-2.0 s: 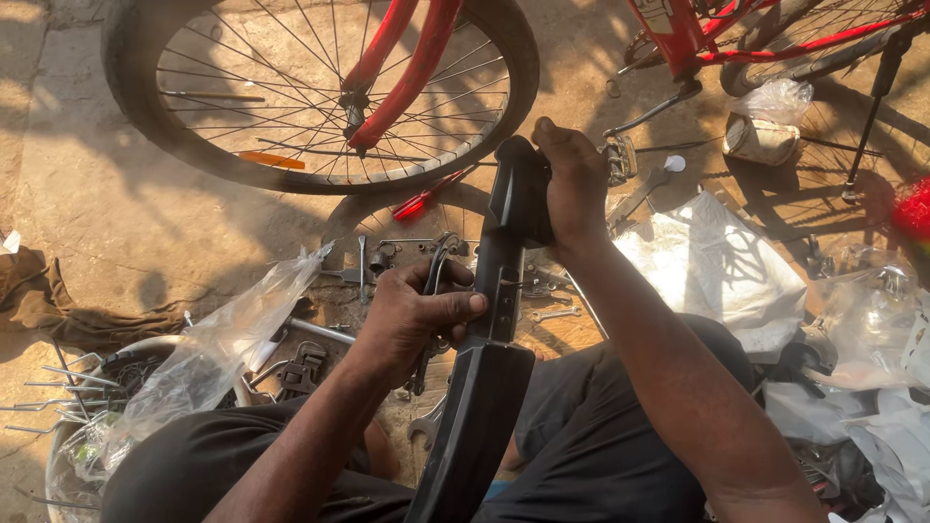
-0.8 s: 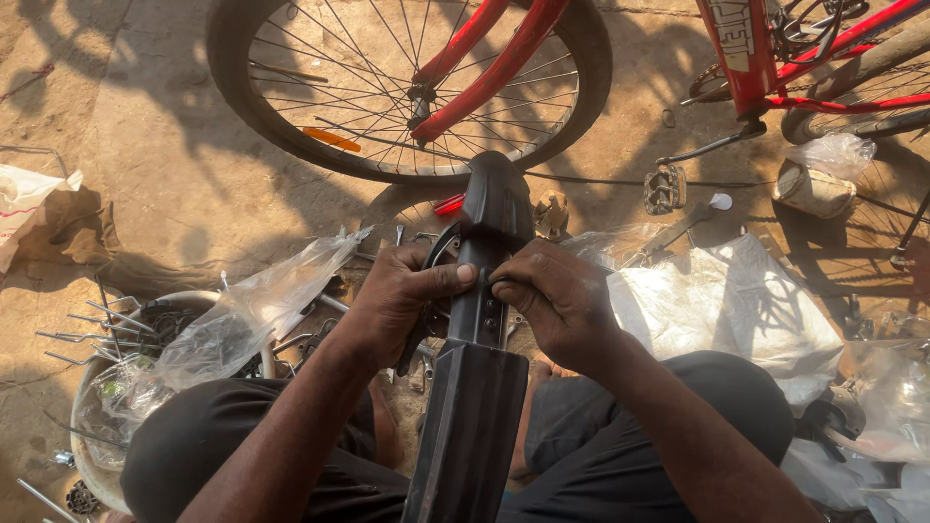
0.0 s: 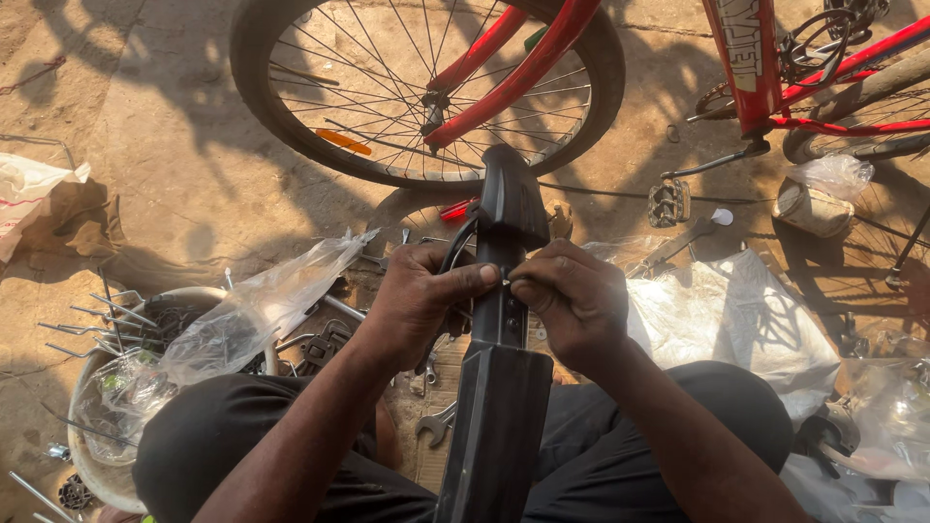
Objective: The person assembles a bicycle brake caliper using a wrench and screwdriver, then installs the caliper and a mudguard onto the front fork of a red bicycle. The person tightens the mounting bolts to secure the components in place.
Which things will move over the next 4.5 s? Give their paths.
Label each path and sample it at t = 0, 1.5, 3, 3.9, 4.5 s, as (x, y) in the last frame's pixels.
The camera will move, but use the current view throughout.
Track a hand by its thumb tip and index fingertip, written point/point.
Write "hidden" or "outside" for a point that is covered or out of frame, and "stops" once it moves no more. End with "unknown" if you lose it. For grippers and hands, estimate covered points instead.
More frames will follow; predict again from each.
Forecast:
black plastic mudguard: (500, 356) hidden hidden outside outside
black brake caliper: (450, 276) (262, 161) hidden outside outside
left hand: (488, 275)/(486, 286) (222, 98)/(239, 113) unknown

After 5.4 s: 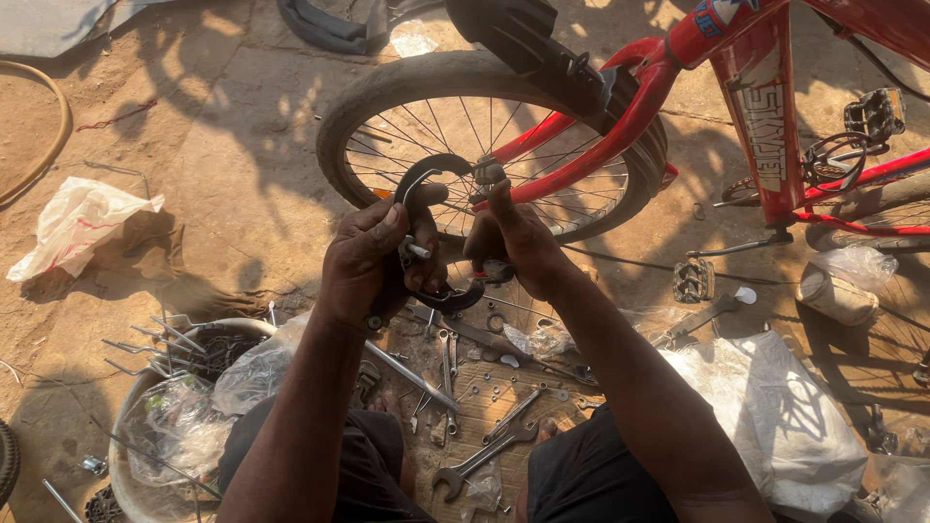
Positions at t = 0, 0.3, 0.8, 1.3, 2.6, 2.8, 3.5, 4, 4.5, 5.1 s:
black plastic mudguard: (567, 76) (567, 76) (542, 68) (565, 71) (587, 87) (589, 87) (597, 81) (594, 73) (614, 43) (592, 11)
black brake caliper: (433, 232) (421, 203) (450, 13) (480, 68) (527, 123) (537, 111) (558, 81) (574, 81) (617, 59) (604, 67)
left hand: (388, 206)/(430, 209) (388, 164)/(426, 156) outside (524, 10)/(503, 35) (555, 18)/(522, 14) (534, 26)/(525, 41) (539, 32)/(542, 12) (561, 82)/(574, 44) (586, 58)/(594, 17) (582, 153)/(577, 77)
right hand: (507, 181)/(474, 256) (512, 177)/(483, 211) (532, 104)/(577, 60) (543, 91)/(563, 56) (534, 133)/(534, 110) (512, 114)/(547, 68) (547, 111)/(553, 101) (563, 91)/(567, 88) (590, 72)/(587, 73) (617, 110)/(617, 105)

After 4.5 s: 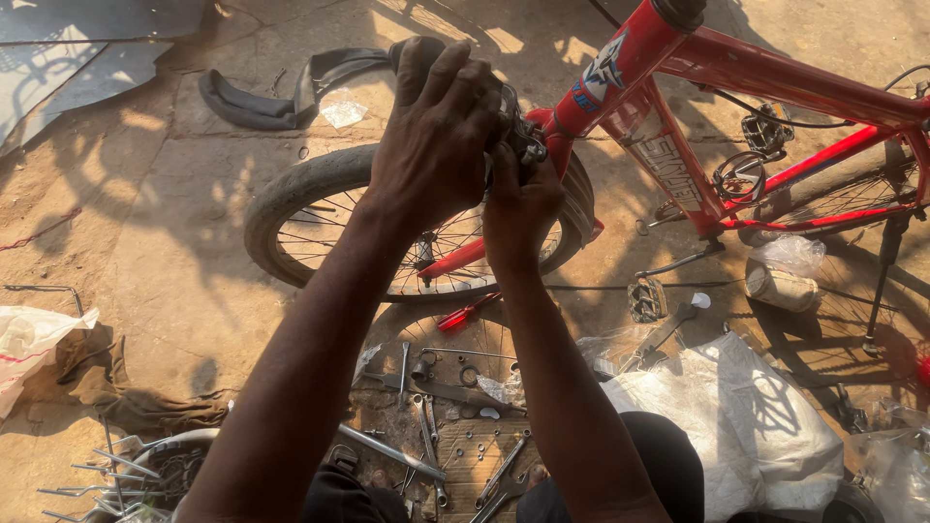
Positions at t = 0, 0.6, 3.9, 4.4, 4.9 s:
black plastic mudguard: (509, 131) (480, 100) hidden hidden hidden
left hand: (491, 137)/(489, 101) (507, 220)/(487, 155) unknown
right hand: (499, 148)/(496, 147) (531, 177)/(532, 172) (508, 488)/(501, 486) (494, 472)/(491, 472) (458, 382)/(458, 377)

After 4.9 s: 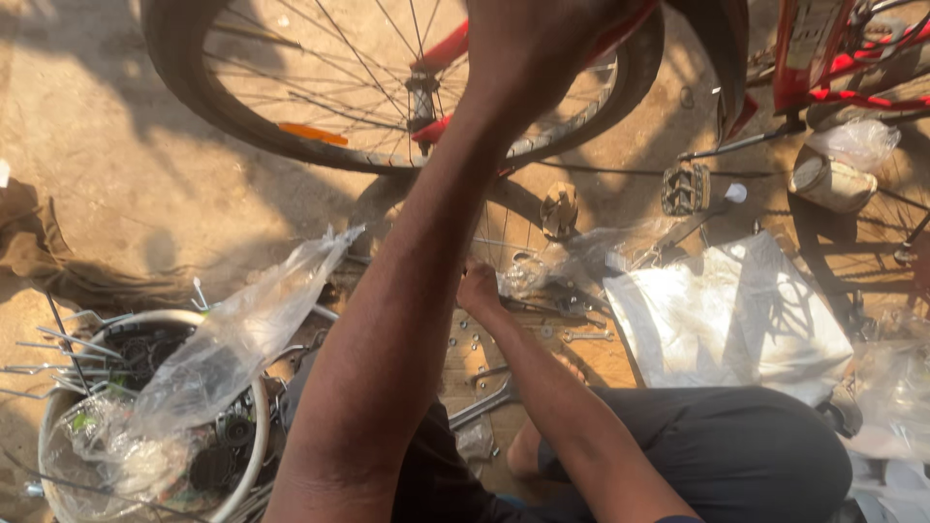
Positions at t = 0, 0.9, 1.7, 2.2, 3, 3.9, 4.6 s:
red bicycle: (799, 51) (799, 51) (799, 51) outside outside outside outside
right hand: (450, 266)/(451, 260) (429, 256)/(432, 258) (551, 158)/(560, 159) (665, 39)/(644, 51) outside outside outside

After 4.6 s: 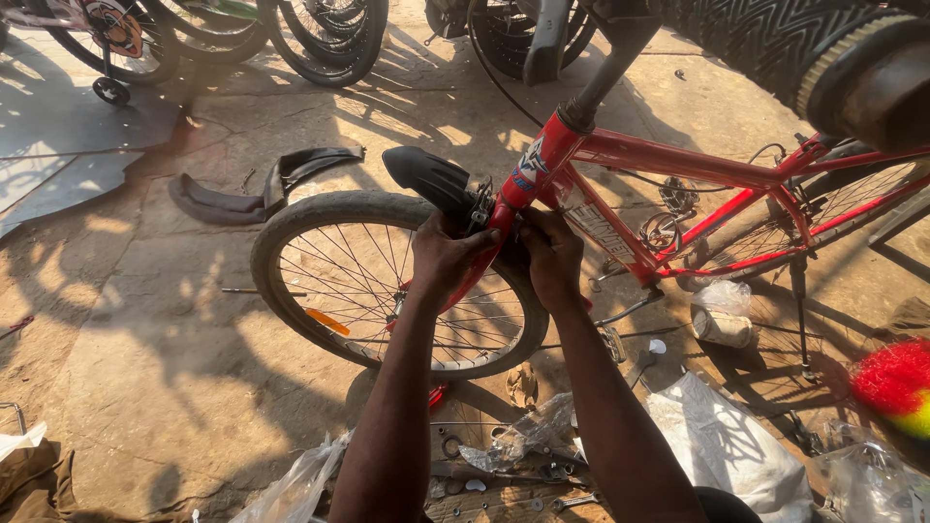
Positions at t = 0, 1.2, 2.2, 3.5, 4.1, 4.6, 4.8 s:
right hand: (525, 228)/(522, 209) (537, 232)/(540, 222) (525, 226)/(524, 224) (535, 235)/(539, 213) (532, 230)/(531, 211) stops

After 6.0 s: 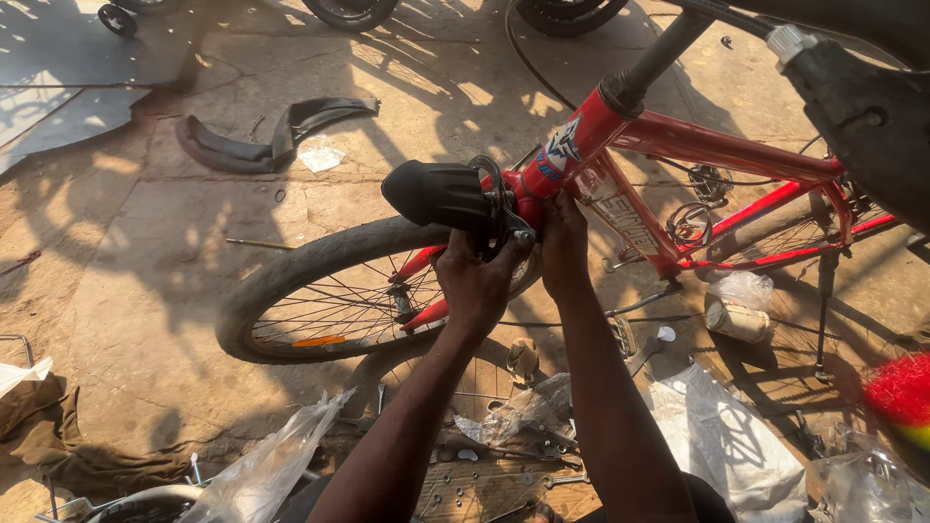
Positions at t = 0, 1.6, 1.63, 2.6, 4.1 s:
right hand: (542, 196)/(531, 181) (539, 190)/(524, 188) (539, 189)/(524, 187) (544, 307)/(548, 296) (565, 316)/(575, 305)

